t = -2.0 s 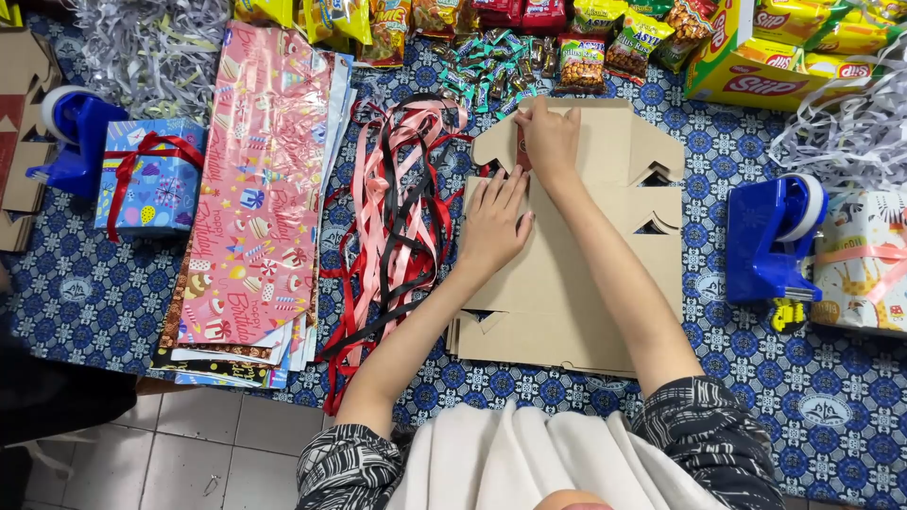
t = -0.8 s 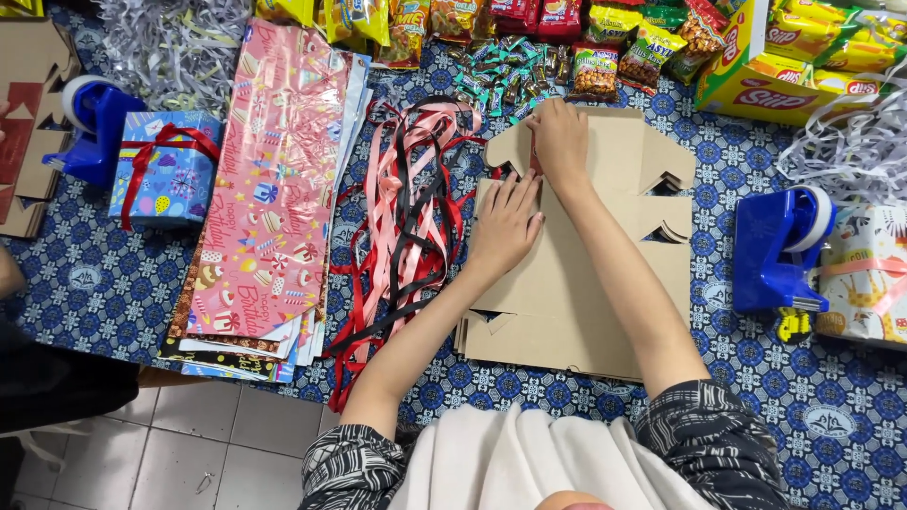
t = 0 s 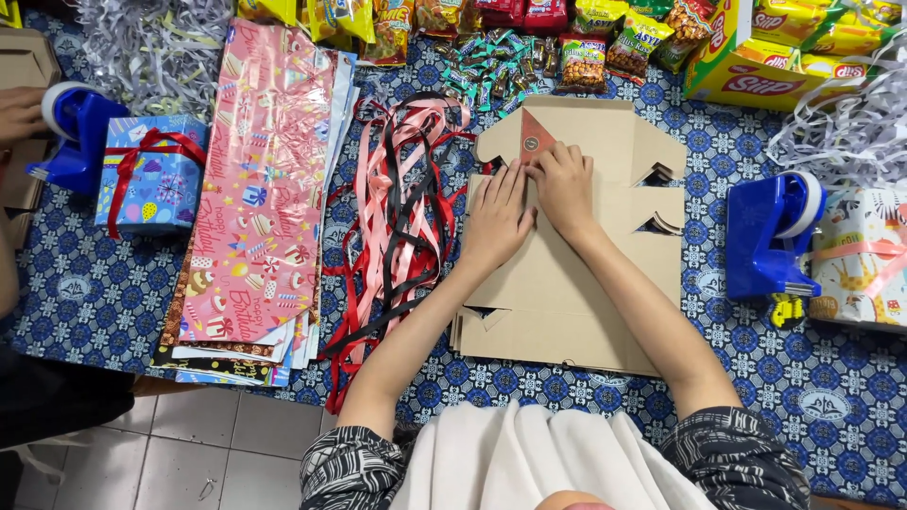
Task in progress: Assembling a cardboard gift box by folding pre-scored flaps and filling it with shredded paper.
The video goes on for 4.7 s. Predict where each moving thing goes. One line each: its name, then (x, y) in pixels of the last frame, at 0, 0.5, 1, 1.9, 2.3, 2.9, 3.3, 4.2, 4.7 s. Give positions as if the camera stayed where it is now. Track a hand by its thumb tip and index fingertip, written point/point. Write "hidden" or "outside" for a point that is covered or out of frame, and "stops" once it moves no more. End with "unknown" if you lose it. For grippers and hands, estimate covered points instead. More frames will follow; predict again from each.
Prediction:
left hand: (533, 208)/(525, 167) (533, 208)/(525, 167) (535, 208)/(524, 168) (536, 208)/(532, 172) (533, 209)/(533, 174) (534, 211)/(528, 172) (537, 213)/(523, 170) (555, 146)/(565, 110) (561, 147)/(571, 117)
right hand: (528, 170)/(538, 169) (522, 102)/(533, 112) (527, 168)/(540, 166) (545, 146)/(558, 145) (544, 149)/(556, 146) (523, 138)/(537, 141) (541, 166)/(557, 158) (570, 172)/(552, 177) (635, 160)/(630, 132)

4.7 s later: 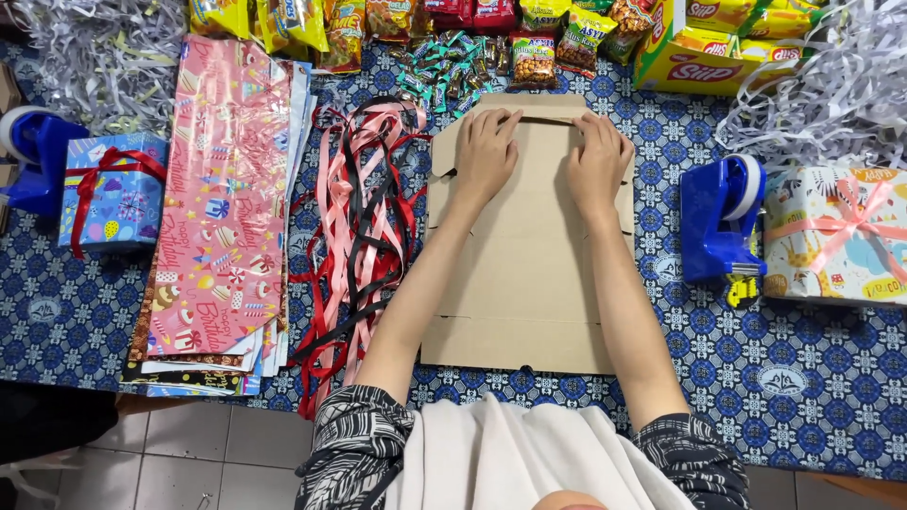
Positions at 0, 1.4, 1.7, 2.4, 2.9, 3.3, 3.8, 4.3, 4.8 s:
left hand: (513, 142)/(520, 112) (504, 155)/(489, 121) (496, 155)/(487, 124) (505, 153)/(494, 122) (557, 146)/(551, 121) (481, 145)/(481, 119) (477, 148)/(480, 118) (483, 152)/(483, 120) (580, 171)/(579, 143)
right hand: (583, 151)/(576, 123) (567, 139)/(574, 121) (489, 143)/(473, 115) (563, 141)/(571, 116) (564, 144)/(570, 116) (560, 143)/(570, 119) (494, 130)/(504, 116) (584, 138)/(587, 116) (584, 148)/(574, 113)

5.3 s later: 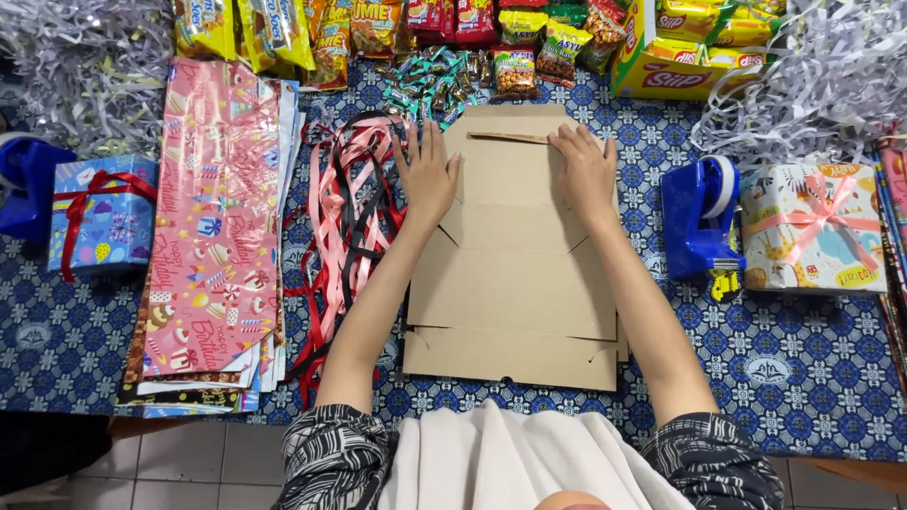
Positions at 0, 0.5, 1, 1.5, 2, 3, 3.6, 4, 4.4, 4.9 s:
brown cardboard box blank with red printed flaps: (514, 254) (514, 254) (518, 240) (533, 244) (520, 247) stops
left hand: (458, 153)/(436, 123) (519, 319)/(509, 276) (529, 323)/(518, 279) (536, 316)/(526, 271) (524, 251)/(508, 207) (549, 287)/(539, 260) (586, 407)/(602, 374) (523, 207)/(532, 160) (512, 206)/(507, 167) (512, 206)/(500, 164)
right hand: (565, 155)/(552, 138) (508, 132)/(510, 132) (511, 94)/(506, 102) (567, 105)/(549, 118) (534, 201)/(540, 206) (506, 170)/(523, 181) (508, 166)/(518, 134) (513, 170)/(527, 132) (510, 168)/(529, 124) (514, 183)/(512, 152)

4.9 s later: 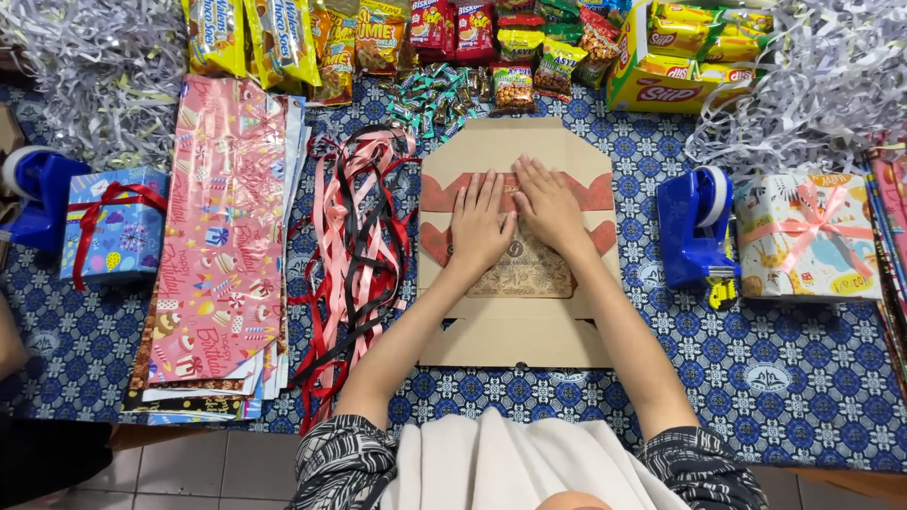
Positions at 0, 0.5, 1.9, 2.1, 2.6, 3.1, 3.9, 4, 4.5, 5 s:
left hand: (513, 216)/(501, 176) (569, 214)/(562, 181) (478, 219)/(470, 183) (479, 220)/(469, 182) (484, 215)/(471, 179) (491, 213)/(476, 182) (470, 213)/(461, 179) (469, 213)/(462, 179) (463, 218)/(467, 185) (469, 215)/(470, 182)
right hand: (515, 194)/(513, 164) (551, 200)/(555, 164) (469, 206)/(466, 184) (470, 203)/(468, 182) (515, 193)/(519, 175) (549, 207)/(560, 176) (548, 209)/(559, 176) (546, 209)/(559, 176) (431, 224)/(434, 182) (543, 202)/(554, 169)

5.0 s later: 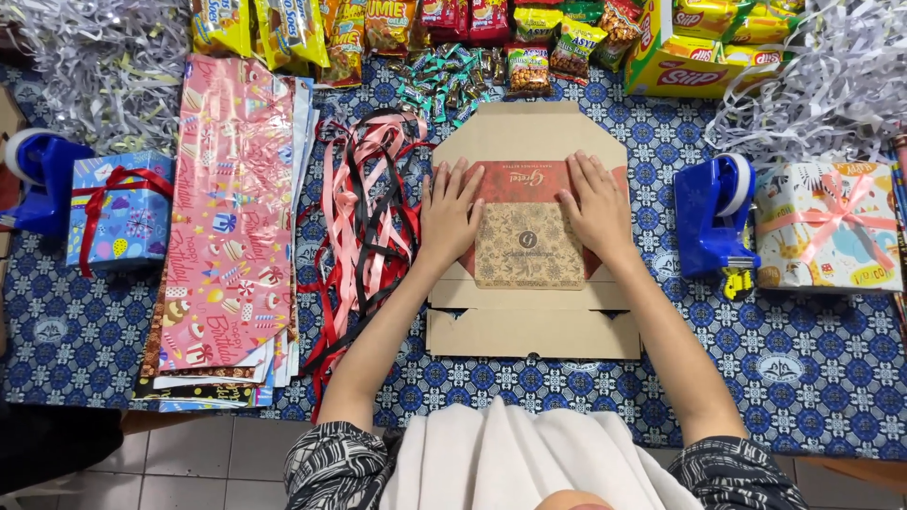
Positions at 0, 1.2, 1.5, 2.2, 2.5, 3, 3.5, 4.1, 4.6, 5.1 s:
left hand: (482, 203)/(483, 169) (476, 205)/(485, 173) (474, 214)/(474, 184) (499, 211)/(498, 180) (569, 206)/(585, 173) (501, 212)/(493, 176) (483, 229)/(478, 195) (448, 227)/(456, 228) (461, 231)/(469, 239) (407, 246)/(410, 204)
right hand: (559, 191)/(570, 157) (547, 190)/(562, 150) (445, 206)/(445, 169) (572, 196)/(589, 163) (576, 195)/(591, 163) (572, 197)/(590, 164) (585, 257)/(623, 214) (537, 302)/(536, 261) (526, 321)/(528, 267) (559, 253)/(561, 228)

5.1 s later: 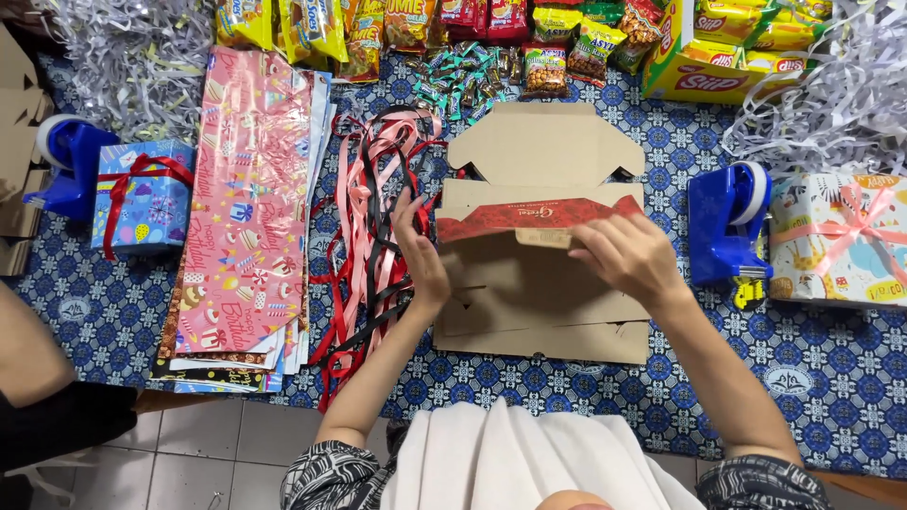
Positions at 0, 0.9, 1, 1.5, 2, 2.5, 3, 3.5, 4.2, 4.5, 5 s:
brown cardboard box blank with red printed flaps: (543, 264) (541, 228) (540, 230) (542, 255) stops
left hand: (417, 239)/(422, 198) (509, 294)/(504, 255) (507, 294)/(504, 255) (510, 292)/(506, 255) (515, 257)/(514, 259) (544, 211)/(543, 176) (543, 212)/(543, 175) (565, 209)/(563, 173) (565, 210)/(562, 173) (565, 209)/(564, 175) (527, 199)/(530, 175)
right hand: (567, 251)/(571, 226) (545, 87)/(556, 90) (550, 94)/(554, 91) (547, 244)/(544, 234) (540, 259)/(540, 250) (566, 233)/(563, 225) (592, 212)/(588, 183) (591, 198)/(581, 183) (612, 206)/(602, 188) (615, 205)/(613, 167) (614, 202)/(595, 185)

